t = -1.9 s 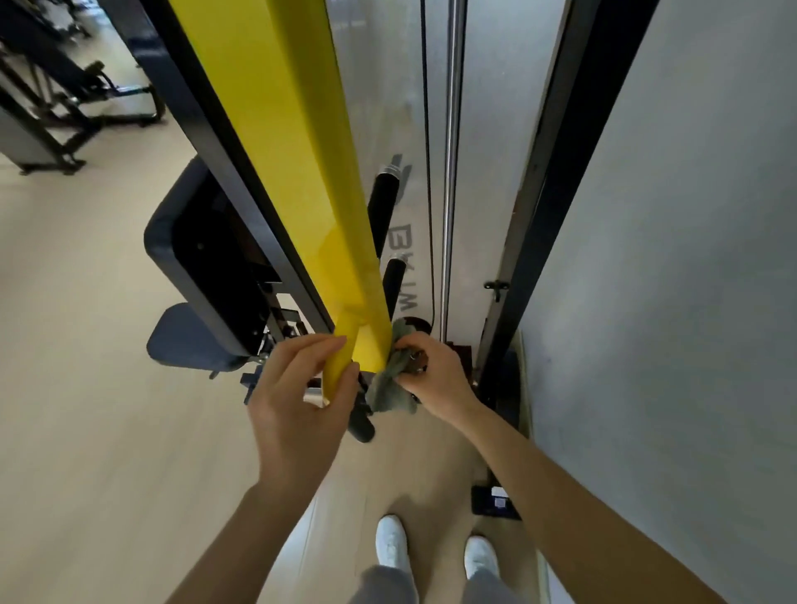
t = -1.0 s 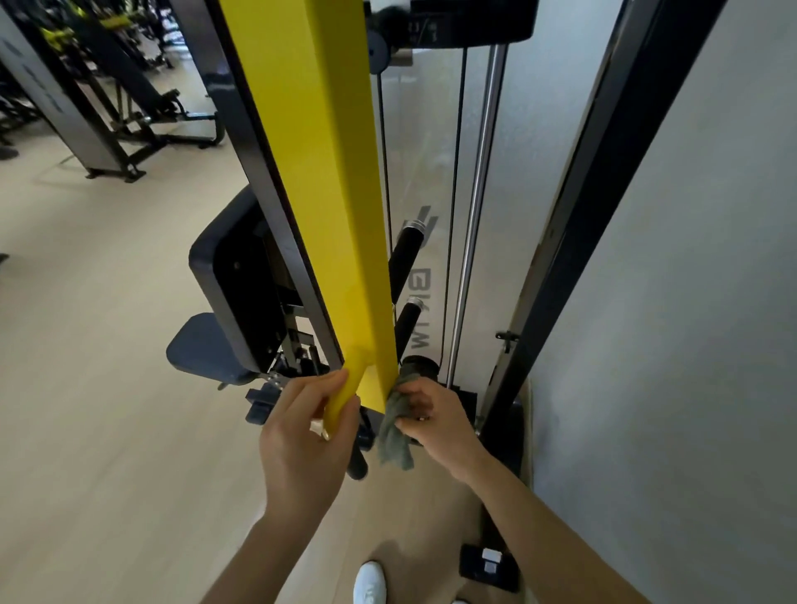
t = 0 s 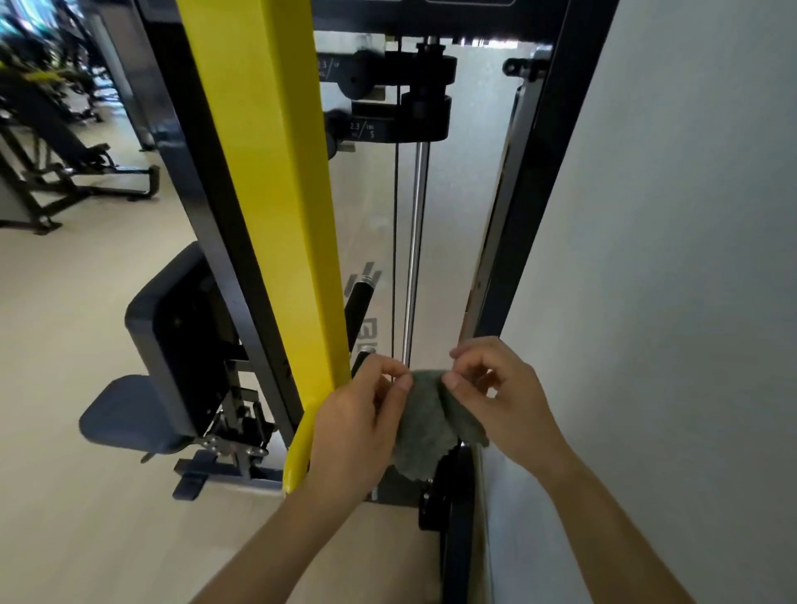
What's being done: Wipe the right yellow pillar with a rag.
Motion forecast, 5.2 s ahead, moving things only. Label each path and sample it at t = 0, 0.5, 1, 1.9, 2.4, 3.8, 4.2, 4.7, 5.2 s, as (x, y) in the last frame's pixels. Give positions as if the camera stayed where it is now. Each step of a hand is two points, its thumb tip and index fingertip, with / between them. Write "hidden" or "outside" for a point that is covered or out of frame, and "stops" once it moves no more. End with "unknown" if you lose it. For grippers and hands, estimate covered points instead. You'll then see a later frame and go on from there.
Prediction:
grey-green rag: (430, 421) (286, 444) (143, 445) (142, 250) (137, 172) outside (159, 107) (189, 215) (221, 281)
left hand: (408, 378)/(406, 377) (274, 393)/(274, 392) (150, 429)/(156, 408) (151, 197)/(140, 200) (121, 136)/(136, 120) outside (131, 72)/(132, 81) (164, 168)/(184, 180) (210, 260)/(211, 258)
right hand: (445, 375)/(451, 378) (311, 463)/(307, 415) (142, 362)/(164, 381) (162, 236)/(179, 241) (192, 119)/(179, 122) outside (170, 110)/(173, 69) (194, 204)/(208, 182) (230, 276)/(240, 264)

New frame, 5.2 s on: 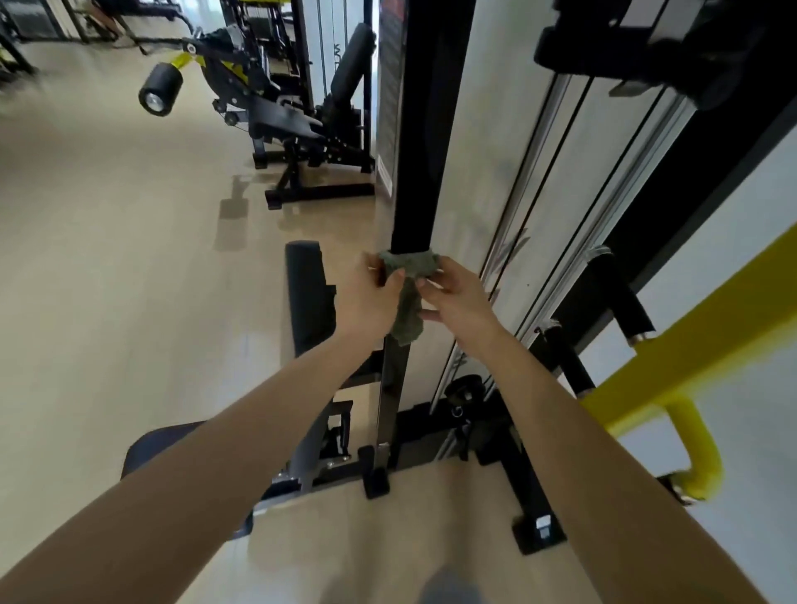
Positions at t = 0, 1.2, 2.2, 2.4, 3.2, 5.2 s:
grey-green rag: (408, 289) (393, 384) (344, 301) (342, 298) (349, 368) (343, 374)
left hand: (397, 265)/(386, 263) (389, 378)/(379, 372) (316, 340)/(295, 307) (314, 340)/(294, 306) (307, 344)/(290, 311) (302, 349)/(285, 318)
right hand: (418, 281)/(416, 262) (400, 383)/(399, 369) (344, 320)/(343, 290) (339, 330)/(337, 301) (350, 383)/(349, 361) (332, 386)/(334, 381)

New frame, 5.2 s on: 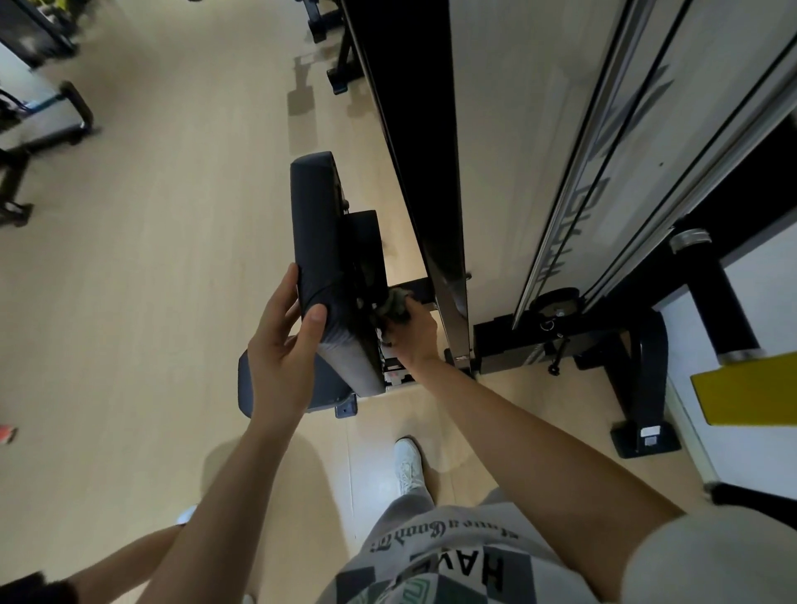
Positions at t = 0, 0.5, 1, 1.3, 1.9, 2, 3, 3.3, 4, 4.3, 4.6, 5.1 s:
grey-green rag: (395, 306) (417, 334) (404, 285) (404, 285) (409, 309) (412, 336) (463, 321) (472, 329) (468, 333) (453, 306) (454, 314) (458, 350)
left hand: (313, 308)/(290, 270) (313, 307)/(290, 268) (313, 308)/(292, 269) (313, 308)/(292, 270) (314, 310)/(291, 274) (312, 310)/(291, 273) (313, 313)/(292, 279) (353, 372)/(325, 354) (425, 346)/(430, 344) (438, 309)/(432, 305) (448, 317)/(438, 312) (454, 353)/(448, 347)
right hand: (383, 321)/(385, 314) (414, 350)/(425, 319) (391, 346)/(397, 296) (391, 350)/(397, 295) (415, 348)/(407, 320) (421, 356)/(416, 332) (472, 321)/(467, 317) (475, 337)/(484, 318) (506, 327)/(505, 313) (470, 299)/(471, 291) (464, 318)/(466, 306) (468, 353)/(471, 349)

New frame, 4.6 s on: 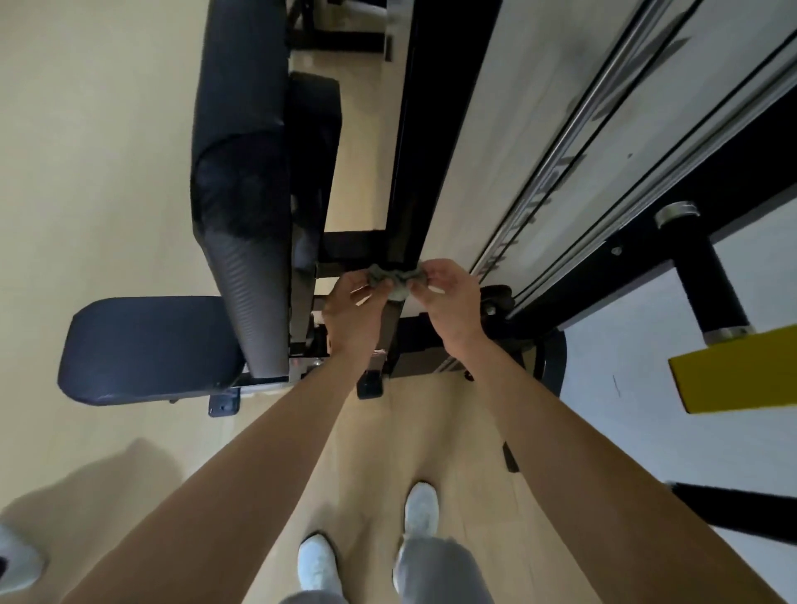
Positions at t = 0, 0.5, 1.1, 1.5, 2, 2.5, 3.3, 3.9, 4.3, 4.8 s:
grey-green rag: (397, 279) (380, 339) (375, 367) (372, 379) (352, 378) (342, 366) (345, 377) (300, 385) (316, 378) (265, 384)
left hand: (390, 282)/(377, 275) (375, 341)/(370, 334) (371, 369)/(368, 370) (367, 381)/(365, 381) (344, 377)/(343, 375) (353, 379)/(357, 365) (343, 376)/(343, 371) (298, 385)/(300, 382) (309, 377)/(313, 372) (256, 381)/(258, 379)
right hand: (408, 286)/(415, 270) (391, 343)/(395, 339) (385, 370)/(385, 369) (381, 381)/(380, 381) (360, 383)/(360, 375) (366, 377)/(382, 361) (366, 372)/(381, 364) (365, 373)/(382, 363) (366, 374)/(383, 365) (288, 374)/(303, 354)

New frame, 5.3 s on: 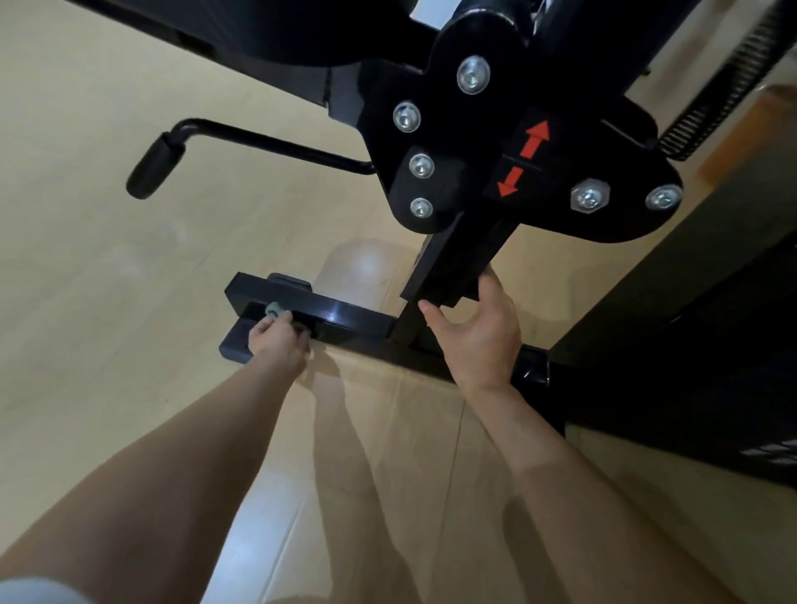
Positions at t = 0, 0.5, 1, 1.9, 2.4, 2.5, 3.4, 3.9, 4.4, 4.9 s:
grey-green rag: (281, 318) (408, 358) (494, 273) (589, 174) (493, 140) (484, 165) (689, 98) (624, 82) outside hidden
left hand: (292, 314)/(287, 313) (410, 362)/(405, 354) (466, 233)/(461, 234) (551, 184)/(572, 152) (422, 118)/(437, 87) (410, 150)/(434, 130) (631, 109)/(646, 43) (624, 49)/outside outside unknown
right hand: (421, 301)/(468, 260) (434, 325)/(469, 253) (515, 316)/(526, 283) (582, 222)/(579, 225) (510, 200)/(533, 141) (501, 214)/(511, 164) (730, 119)/(783, 43) (612, 159)/(630, 62) outside unknown

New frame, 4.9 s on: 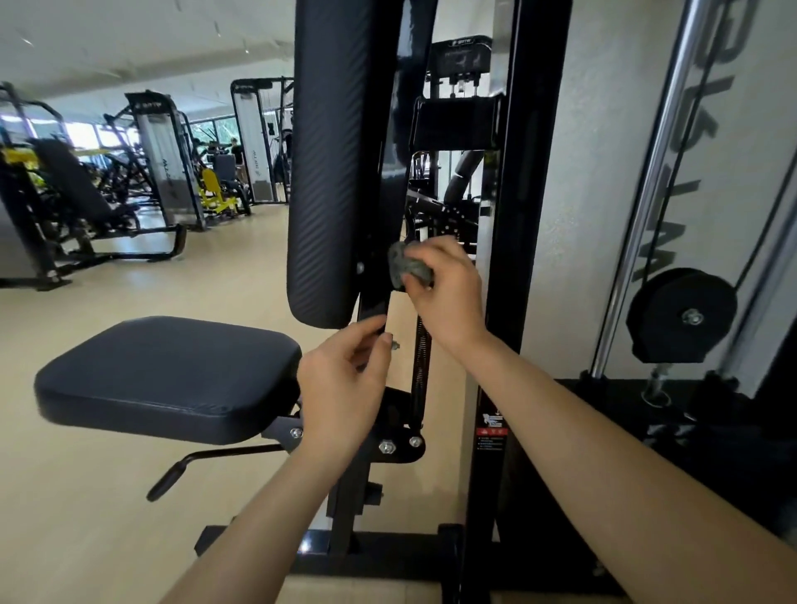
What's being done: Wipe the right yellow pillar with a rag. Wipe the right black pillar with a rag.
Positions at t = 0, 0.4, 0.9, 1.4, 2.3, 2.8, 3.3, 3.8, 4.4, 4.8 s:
grey-green rag: (406, 266) (413, 268) (501, 224) (523, 167) outside outside hidden hidden hidden hidden
left hand: (384, 334)/(387, 316) (408, 275)/(408, 274) (471, 225)/(471, 218) (496, 174)/(493, 163) outside outside unknown
right hand: (409, 275)/(409, 252) (424, 280)/(407, 248) (515, 238)/(530, 214) (547, 179)/(551, 143) outside outside unknown

